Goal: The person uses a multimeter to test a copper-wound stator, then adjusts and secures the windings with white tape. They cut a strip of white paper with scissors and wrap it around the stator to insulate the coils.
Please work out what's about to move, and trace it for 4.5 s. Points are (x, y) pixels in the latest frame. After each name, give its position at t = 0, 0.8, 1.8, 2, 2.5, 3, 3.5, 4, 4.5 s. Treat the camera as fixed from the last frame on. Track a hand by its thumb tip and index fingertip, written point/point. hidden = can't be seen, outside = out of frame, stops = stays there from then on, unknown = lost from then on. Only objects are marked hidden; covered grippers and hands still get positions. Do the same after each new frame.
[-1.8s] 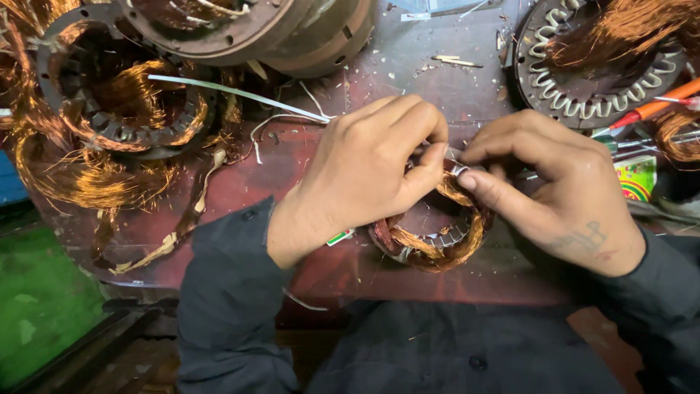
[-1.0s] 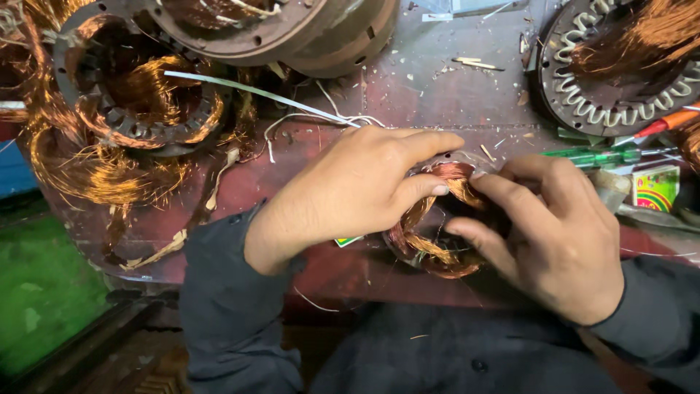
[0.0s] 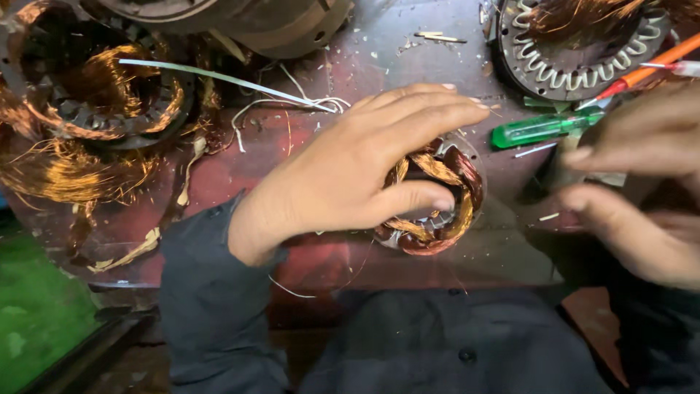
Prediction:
small copper-wound stator: (429, 195) (420, 194) (423, 181) stops
left hand: (451, 203)/(476, 119) (374, 204)/(390, 158) (367, 202)/(442, 84) (371, 204)/(438, 86) (367, 210)/(434, 93) stops
right hand: (556, 189)/(566, 147) (521, 232)/(497, 200) (493, 221)/(460, 188) (520, 227)/(518, 200) (478, 225)/(468, 198) (457, 209)/(475, 203) (491, 236)/(486, 228) (479, 273)/(453, 263) (502, 200)/(485, 164)

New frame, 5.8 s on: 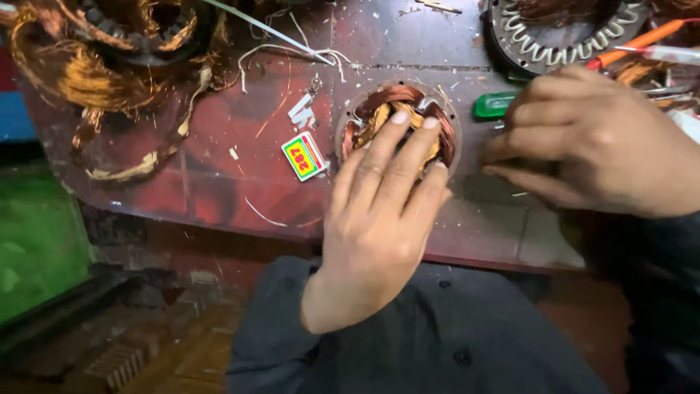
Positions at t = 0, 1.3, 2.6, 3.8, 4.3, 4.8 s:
left hand: (447, 192)/(435, 162) (424, 159)/(417, 142) (431, 153)/(428, 145) (407, 189)/(401, 183) (390, 213)/(382, 205) (427, 203)/(421, 182)
right hand: (501, 176)/(491, 151) (510, 92)/(522, 87) (525, 128)/(539, 104) (658, 179)/(657, 156) (470, 179)/(484, 169) (472, 188)/(474, 177)

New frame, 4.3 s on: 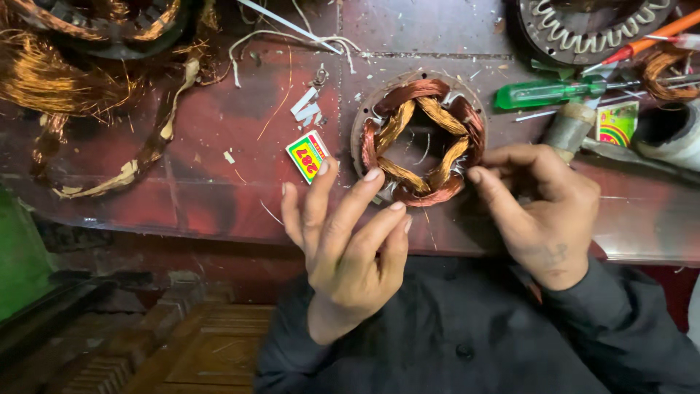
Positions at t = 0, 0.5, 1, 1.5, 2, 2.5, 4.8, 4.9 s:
left hand: (404, 212)/(397, 206) (446, 202)/(442, 181) (474, 171)/(450, 152) (445, 157)/(434, 156) (388, 149)/(374, 133) (397, 182)/(363, 139) (526, 343)/(531, 325) (532, 256)/(527, 230)
right hand: (477, 170)/(492, 160) (483, 180)/(485, 168) (472, 169)/(484, 150) (535, 235)/(535, 224) (657, 291)/(661, 273) (504, 245)/(510, 226) outside outside

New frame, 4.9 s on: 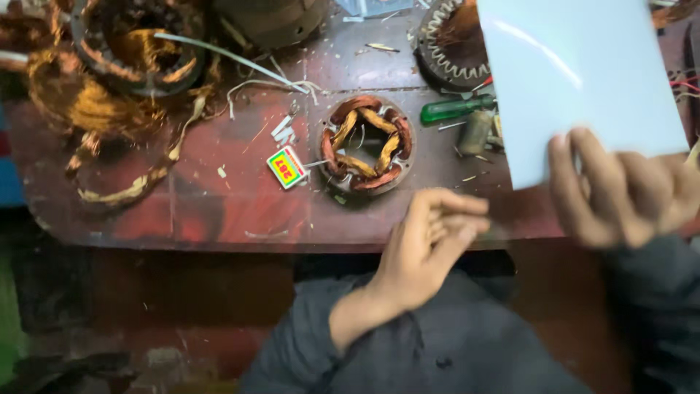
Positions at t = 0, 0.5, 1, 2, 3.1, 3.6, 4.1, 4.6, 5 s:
white insulation paper sheet: (580, 82) (534, 112) (581, 110) (527, 98) (520, 116) (520, 127) (531, 136) (531, 134) (524, 135)
brass-handled scissors: hidden (671, 181) (611, 210) (521, 253) (499, 242) (495, 236) (497, 238) (499, 235) (495, 241)
left hand: (468, 235)/(462, 215) (480, 192)/(481, 164) (522, 154)/(504, 120) (482, 165)/(479, 129) (464, 190)/(459, 152) (471, 201)/(466, 163) (476, 217)/(473, 181) (477, 229)/(474, 191) (470, 201)/(464, 168)
right hand: (579, 144)/(566, 127) (627, 169)/(646, 147) unknown

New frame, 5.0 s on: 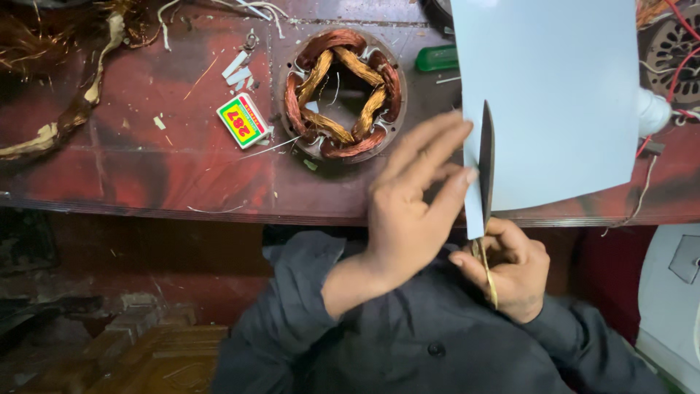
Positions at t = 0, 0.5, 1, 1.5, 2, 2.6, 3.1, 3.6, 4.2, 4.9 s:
white insulation paper sheet: (549, 96) (554, 96) (566, 103) (566, 104) (560, 100) (571, 110) (568, 110) (582, 125) (585, 118) (582, 125)
brass-handled scissors: (485, 213) (486, 206) (498, 206) (495, 205) (496, 210) (494, 199) (496, 201) (502, 192) (499, 188) (499, 147)
left hand: (467, 175)/(466, 134) (468, 177)/(466, 133) (480, 180)/(471, 121) (479, 175)/(478, 127) (478, 179)/(478, 125) (478, 191)/(481, 140) (480, 195)/(481, 142) (486, 210)/(489, 157) (484, 149)/(488, 103) (482, 142)/(488, 88)
right hand: (457, 256)/(472, 224) (460, 256)/(488, 229) (467, 255)/(499, 228) (461, 257)/(491, 213) (469, 266)/(492, 209) (465, 255)/(492, 205) (472, 259)/(493, 204) (469, 241)/(496, 201) (462, 239)/(498, 200) (461, 207)/(496, 162)

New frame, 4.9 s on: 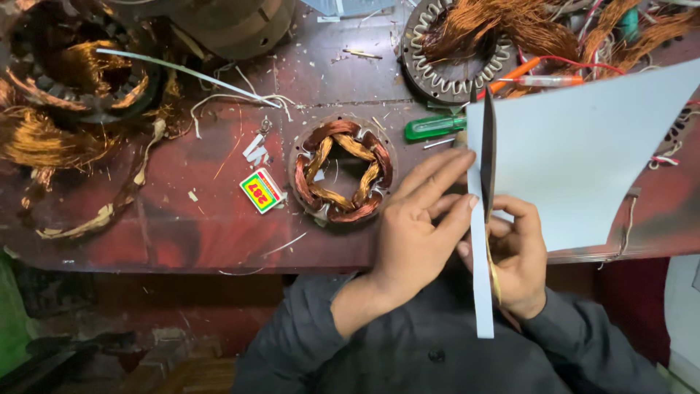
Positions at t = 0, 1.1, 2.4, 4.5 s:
white insulation paper sheet: (569, 162) (576, 162) (476, 126) (476, 126)
brass-handled scissors: (489, 192) (491, 166) hidden hidden
narrow white paper strip: (479, 224) (478, 217) (425, 263) (297, 296)
left hand: (467, 197)/(467, 152) (475, 178)/(475, 135) (335, 247)/(328, 234) (228, 268)/(231, 255)
right hand: (460, 247)/(487, 205) (460, 223)/(493, 183) (614, 192)/(682, 161) (511, 267)/(528, 212)

